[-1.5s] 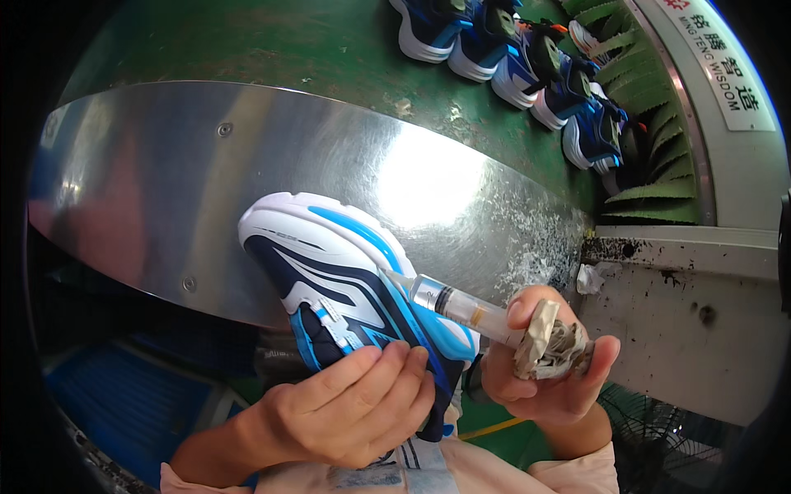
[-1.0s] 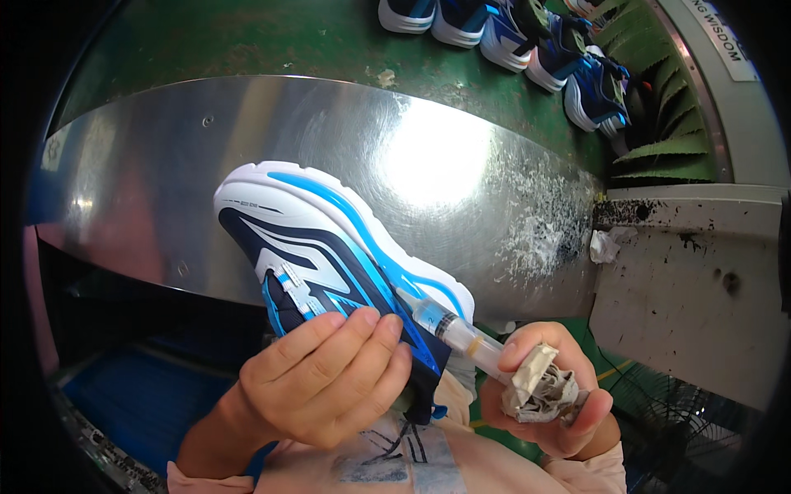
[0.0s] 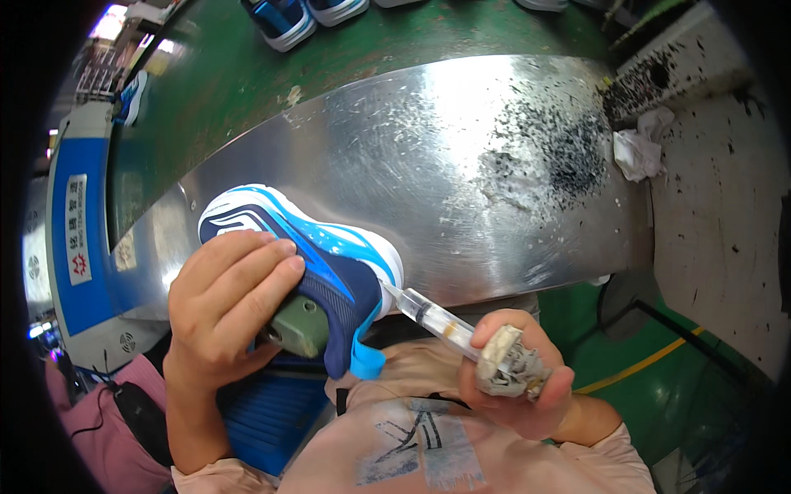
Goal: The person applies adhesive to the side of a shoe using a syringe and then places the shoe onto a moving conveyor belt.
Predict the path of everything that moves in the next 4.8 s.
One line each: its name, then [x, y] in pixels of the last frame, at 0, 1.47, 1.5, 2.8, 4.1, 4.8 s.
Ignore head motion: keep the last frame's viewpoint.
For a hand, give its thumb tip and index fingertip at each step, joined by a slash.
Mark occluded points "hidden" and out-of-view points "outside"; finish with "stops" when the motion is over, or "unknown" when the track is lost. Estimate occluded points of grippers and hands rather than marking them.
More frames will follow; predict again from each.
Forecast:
adhesive syringe with taped grip: [461, 335] [429, 215] [388, 215] [509, 393] [454, 365] [560, 243]
blue and white sneaker: [309, 266] [305, 299] [291, 303] [306, 327] [311, 235] [354, 275]
left hand: [282, 311]/[289, 262] [326, 354]/[322, 311] [307, 350]/[299, 321] [300, 362]/[257, 361] [283, 269]/[260, 180] [319, 327]/[268, 281]
right hand: [582, 377]/[458, 324] [504, 171]/[414, 203] [464, 147]/[372, 195] [660, 448]/[516, 387] [452, 486]/[443, 383] [512, 328]/[539, 245]

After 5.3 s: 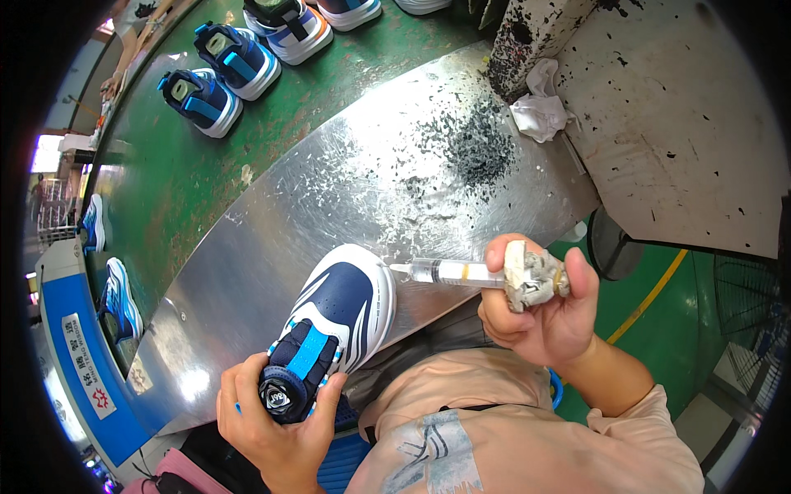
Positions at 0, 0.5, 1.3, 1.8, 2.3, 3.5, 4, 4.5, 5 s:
adhesive syringe with taped grip: [482, 274] [466, 281] [484, 191] [524, 169] hidden [543, 214] [549, 165] [438, 202] [419, 222]
blue and white sneaker: [328, 327] [326, 327] [160, 144] [187, 119] stops
blue and white sneaker: [120, 300] [120, 300] [120, 300] [120, 300] [129, 294] [193, 312] [203, 307] [181, 246] [194, 262]
left hand: [322, 381]/[263, 363] [318, 380]/[257, 360] [165, 159]/[140, 142] [124, 313]/[118, 336] [123, 308]/[125, 319] [209, 347]/[200, 335] [205, 341]/[218, 326] [201, 341]/[191, 327] [206, 340]/[181, 328]
right hand: [587, 233]/[477, 264] [576, 267]/[458, 274] [472, 256]/[479, 192] [503, 245]/[507, 194] [492, 216]/[485, 195] [577, 258]/[542, 205] [606, 156]/[550, 164] [417, 243]/[429, 176] [400, 261]/[409, 198]

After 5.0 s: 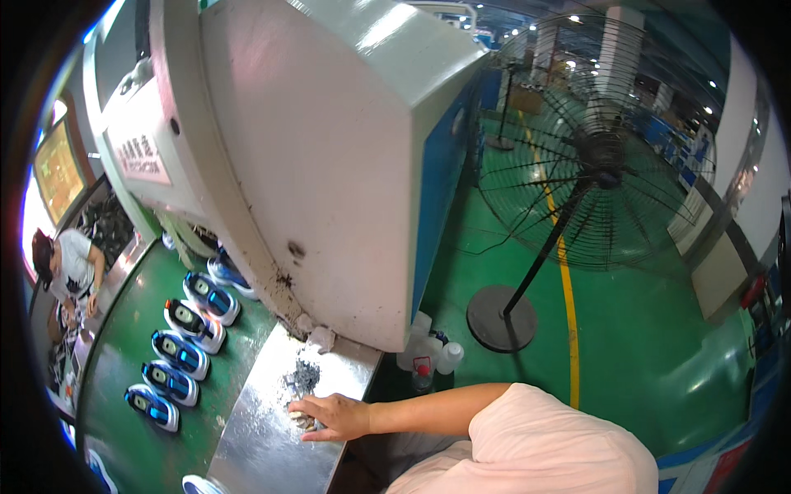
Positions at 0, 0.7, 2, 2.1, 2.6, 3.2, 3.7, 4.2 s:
adhesive syringe with taped grip: [302, 416] [317, 392] [271, 427] [252, 451] [246, 447] [294, 396] [314, 403] [309, 399]
blue and white sneaker: [204, 485] [256, 493] outside outside outside outside outside outside
left hand: outside outside/[225, 480] outside outside outside outside outside outside
right hand: [305, 438]/[290, 408] [330, 384]/[316, 387] [288, 456]/[262, 421] [276, 480]/[243, 450] [270, 472]/[241, 451] [305, 417]/[292, 388] [323, 420]/[313, 397] [320, 420]/[310, 395]

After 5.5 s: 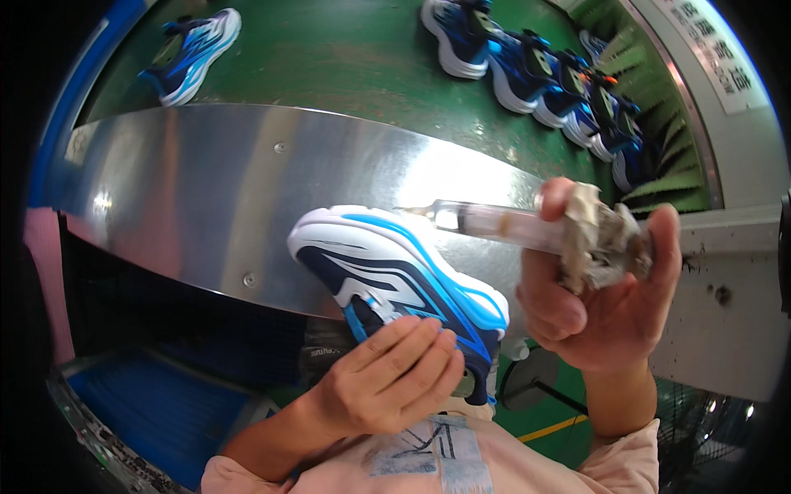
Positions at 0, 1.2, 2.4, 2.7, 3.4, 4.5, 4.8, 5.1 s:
adhesive syringe with taped grip: [525, 228] [481, 278] [544, 345] [542, 347] [563, 337] [541, 302] [493, 259] [488, 311]
blue and white sneaker: [402, 290] [392, 289] [439, 298] [447, 299] [494, 289] [502, 296] [409, 313] [388, 312]
left hand: [435, 368]/[452, 360] [432, 379]/[448, 369] [426, 357]/[437, 336] [435, 358]/[438, 324] [482, 321]/[494, 247] [511, 365]/[550, 313] [408, 349]/[431, 343] [404, 374]/[423, 376]
right hand: [677, 186]/[535, 188] [621, 275]/[478, 269] [623, 347]/[544, 342] [616, 354]/[541, 348] [604, 358]/[540, 325] [579, 302]/[558, 292] [553, 203]/[474, 256] [598, 283]/[483, 306]

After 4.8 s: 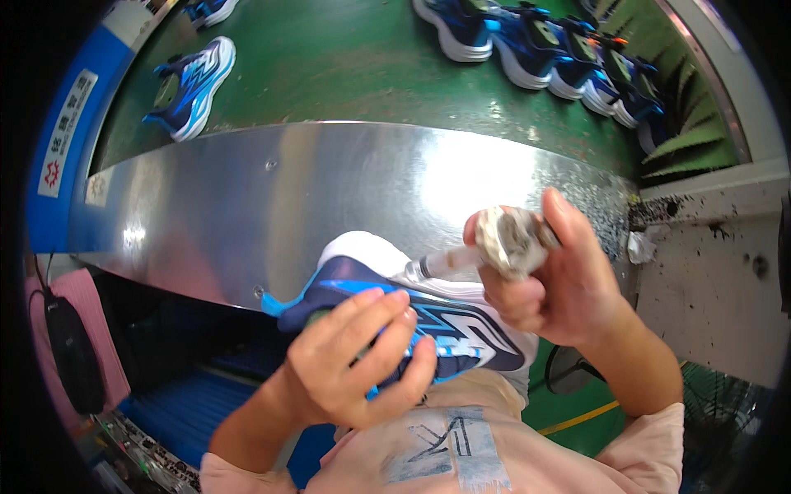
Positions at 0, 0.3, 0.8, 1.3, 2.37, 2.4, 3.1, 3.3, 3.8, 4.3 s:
adhesive syringe with taped grip: [480, 252] [471, 312] [578, 359] [592, 371] [568, 353] [567, 354] [571, 270] [558, 258] [570, 251] [569, 257]
blue and white sneaker: [402, 315] [366, 306] [419, 329] [420, 327] [417, 255] [417, 254] [390, 211] [421, 211] [437, 228] [448, 238]
left hand: [405, 351]/[423, 345] [408, 375]/[423, 378] [393, 381]/[392, 384] [393, 365]/[390, 348] [454, 279]/[443, 188] [457, 275]/[444, 185] [418, 165]/[382, 148] [457, 173]/[416, 157] [446, 180]/[421, 174] [459, 204]/[422, 189]
right hand: [542, 180]/[461, 250] [587, 277]/[475, 304] [688, 356]/[576, 358] [668, 390]/[587, 371] [598, 428]/[559, 359] [596, 430]/[559, 360] [542, 306]/[572, 235] [533, 289]/[558, 228] [526, 288]/[566, 221] [529, 299]/[566, 232]

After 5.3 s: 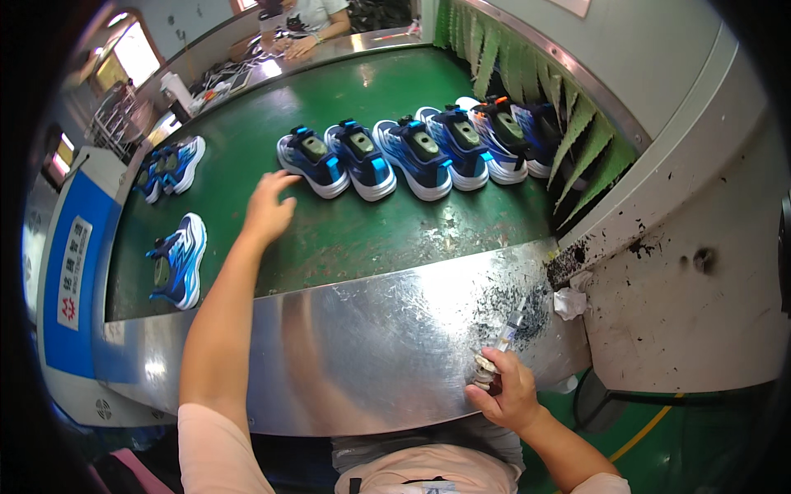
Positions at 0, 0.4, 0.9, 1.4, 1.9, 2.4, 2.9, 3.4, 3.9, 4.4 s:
adhesive syringe with taped grip: [497, 356] [493, 355] [489, 349] [554, 334] [532, 355] [534, 364] [281, 366] [261, 368] [300, 393] [389, 439]
blue and white sneaker: [179, 262] [179, 260] [271, 337] [349, 380] [348, 409] [346, 401] [362, 407] [378, 400] [366, 404] [348, 411]
left hand: [288, 202]/[294, 176] [179, 273]/[157, 266] [265, 369]/[220, 299] [327, 394]/[335, 343] [342, 445]/[348, 417] [351, 435]/[355, 412] [369, 459]/[375, 448] [373, 465]/[374, 451] [367, 461]/[370, 453] [356, 456]/[361, 450]
right hand: [465, 392]/[486, 353] [461, 393]/[483, 356] [470, 374]/[487, 340] [586, 322]/[557, 331] [529, 375]/[530, 350] [544, 375]/[535, 347] [285, 287]/[265, 351] [239, 296]/[252, 357] [274, 383]/[318, 383] [439, 459]/[403, 431]

